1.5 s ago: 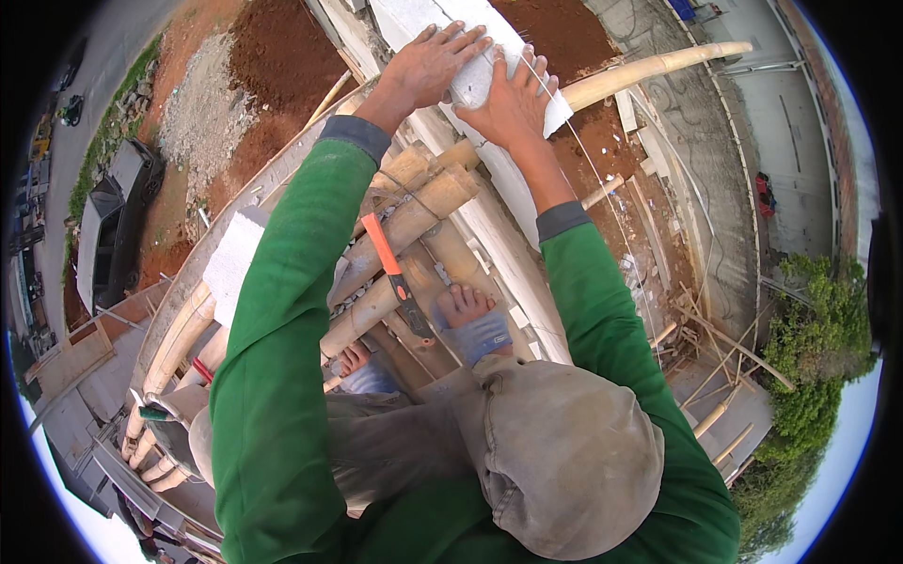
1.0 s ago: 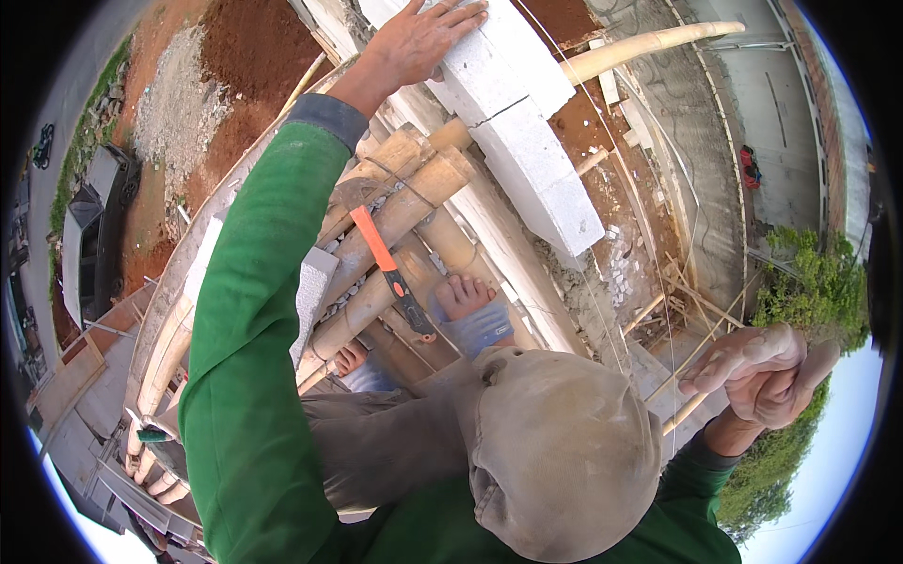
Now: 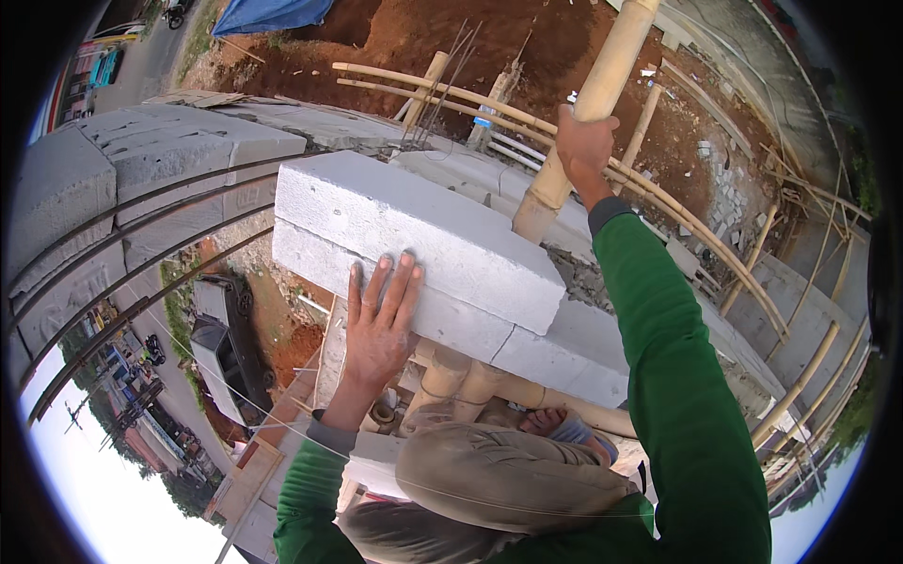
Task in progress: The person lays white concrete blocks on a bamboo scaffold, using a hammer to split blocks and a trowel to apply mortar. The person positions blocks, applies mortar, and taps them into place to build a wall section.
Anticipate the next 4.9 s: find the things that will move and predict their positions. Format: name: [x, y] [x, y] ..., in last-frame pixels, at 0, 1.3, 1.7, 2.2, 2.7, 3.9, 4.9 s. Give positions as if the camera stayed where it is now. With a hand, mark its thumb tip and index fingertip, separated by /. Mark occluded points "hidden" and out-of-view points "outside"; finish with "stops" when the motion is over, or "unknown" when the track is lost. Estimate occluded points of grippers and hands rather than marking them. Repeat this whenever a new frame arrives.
white notched concrete block: [420, 237] [420, 237] [420, 237] [420, 237] [420, 237] hidden [413, 168]
left hand: [406, 317]/[419, 270] [413, 332]/[411, 288] [403, 326]/[411, 291] [409, 327]/[409, 284] [404, 318]/[416, 265] unknown

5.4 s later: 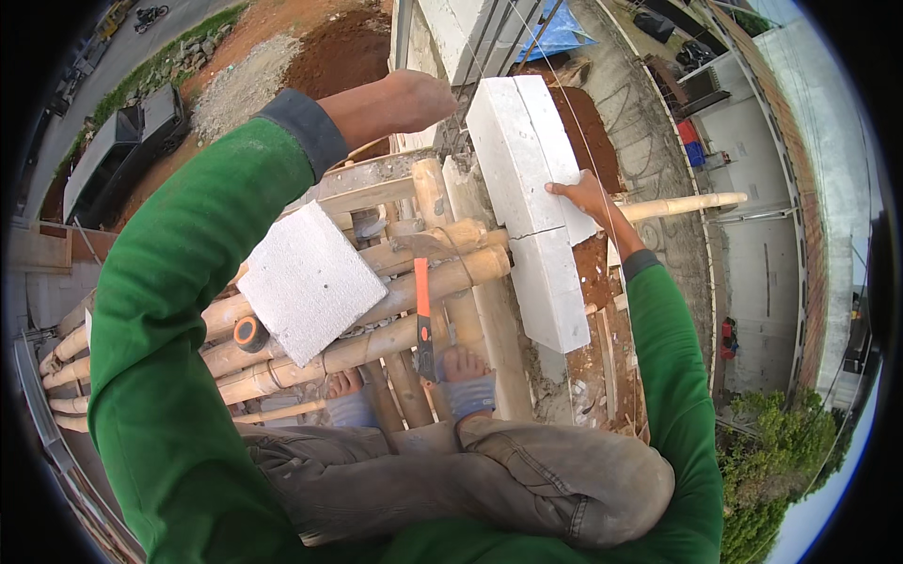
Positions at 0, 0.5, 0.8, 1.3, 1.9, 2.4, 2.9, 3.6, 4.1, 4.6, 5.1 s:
left hand: [423, 116]/[427, 116] [433, 379]/[450, 341] [432, 378]/[443, 340] [475, 328]/[480, 294] [548, 223]/[513, 207] [543, 222]/[505, 201] [554, 248]/[510, 238] [560, 268]/[510, 244] [567, 265]/[515, 229] [568, 263]/[517, 229] [561, 249]/[515, 228]
right hand: [545, 188]/[577, 182] [546, 186]/[574, 186] [546, 187]/[572, 194] [529, 190]/[575, 177] [529, 194]/[575, 184] [526, 193]/[571, 181] [523, 190]/[557, 182] [524, 191]/[567, 179] [532, 185]/[567, 186] [549, 170]/[575, 180] [553, 179]/[589, 177]

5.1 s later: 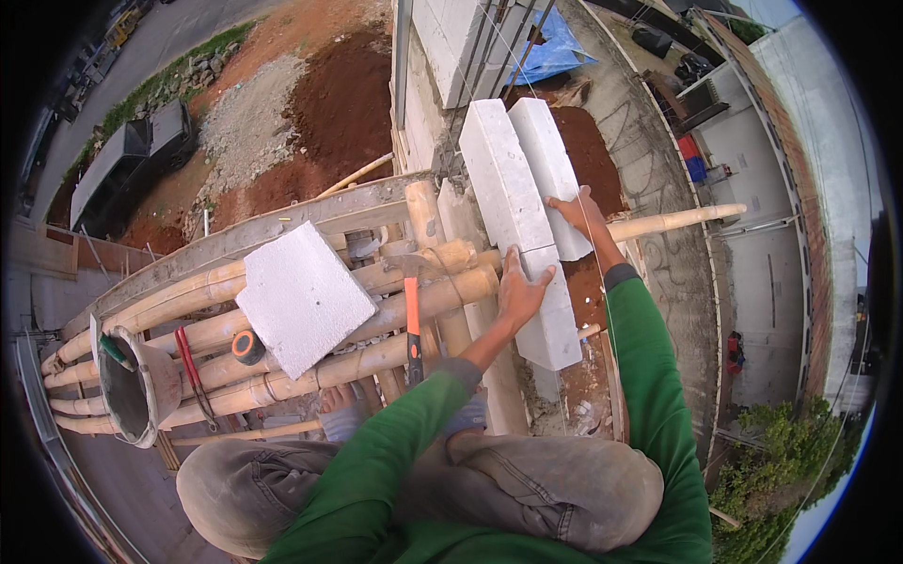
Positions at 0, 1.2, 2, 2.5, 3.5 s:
white notched concrete block: [550, 172] [732, 222] [460, 217] [190, 329] [193, 368]
left hand: [552, 268]/[507, 248] [484, 206]/[495, 206] [288, 132]/[415, 145] [170, 423]/[157, 371] [234, 413]/[189, 396]
right hand: [545, 198]/[582, 195] [754, 278]/[735, 255] [579, 274]/[535, 244] [276, 346]/[273, 331] [127, 361]/[124, 363]

